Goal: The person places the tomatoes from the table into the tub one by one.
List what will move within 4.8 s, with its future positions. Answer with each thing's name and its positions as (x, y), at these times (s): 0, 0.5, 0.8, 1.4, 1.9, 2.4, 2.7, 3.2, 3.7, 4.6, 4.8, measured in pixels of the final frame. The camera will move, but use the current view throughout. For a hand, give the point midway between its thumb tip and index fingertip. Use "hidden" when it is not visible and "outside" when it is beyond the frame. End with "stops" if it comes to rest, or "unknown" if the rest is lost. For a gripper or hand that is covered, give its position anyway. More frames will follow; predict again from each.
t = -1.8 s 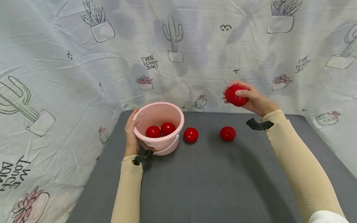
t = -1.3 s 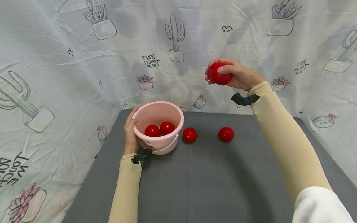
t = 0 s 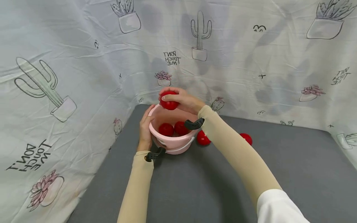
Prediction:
red tomato: (169, 100) (169, 113) (170, 119) (174, 129) stops
right hand: (159, 96) (158, 114) (161, 121) (158, 119) (157, 111) (189, 95) (230, 92) (246, 122) (239, 132) (236, 136) (239, 133)

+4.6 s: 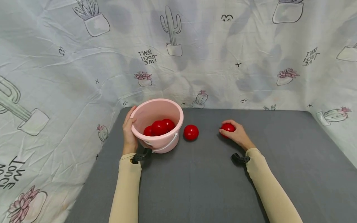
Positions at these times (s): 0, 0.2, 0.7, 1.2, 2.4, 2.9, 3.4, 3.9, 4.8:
red tomato: (228, 129) (231, 129) (233, 128) (236, 128) (235, 109) (233, 84) (212, 69) (173, 75) (145, 101)
right hand: (221, 128) (223, 125) (227, 123) (229, 123) (230, 105) (225, 80) (202, 64) (161, 70) (134, 98)

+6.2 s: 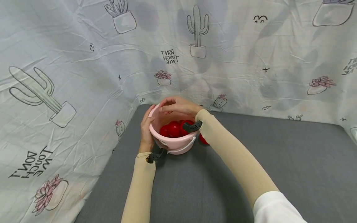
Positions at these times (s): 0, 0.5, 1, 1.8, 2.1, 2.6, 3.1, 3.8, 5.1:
red tomato: (204, 139) (204, 139) (204, 139) (207, 135) (207, 135) (208, 135) (215, 133) stops
right hand: (158, 110) (164, 99) (216, 108) (201, 130) (199, 131) (200, 132) (209, 128) stops

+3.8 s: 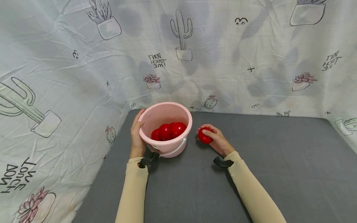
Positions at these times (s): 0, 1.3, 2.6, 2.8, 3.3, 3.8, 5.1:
red tomato: (206, 135) (207, 136) (186, 86) (176, 81) (158, 97) (155, 108) (154, 123)
right hand: (200, 129) (200, 129) (176, 81) (165, 76) (147, 93) (144, 106) (147, 97)

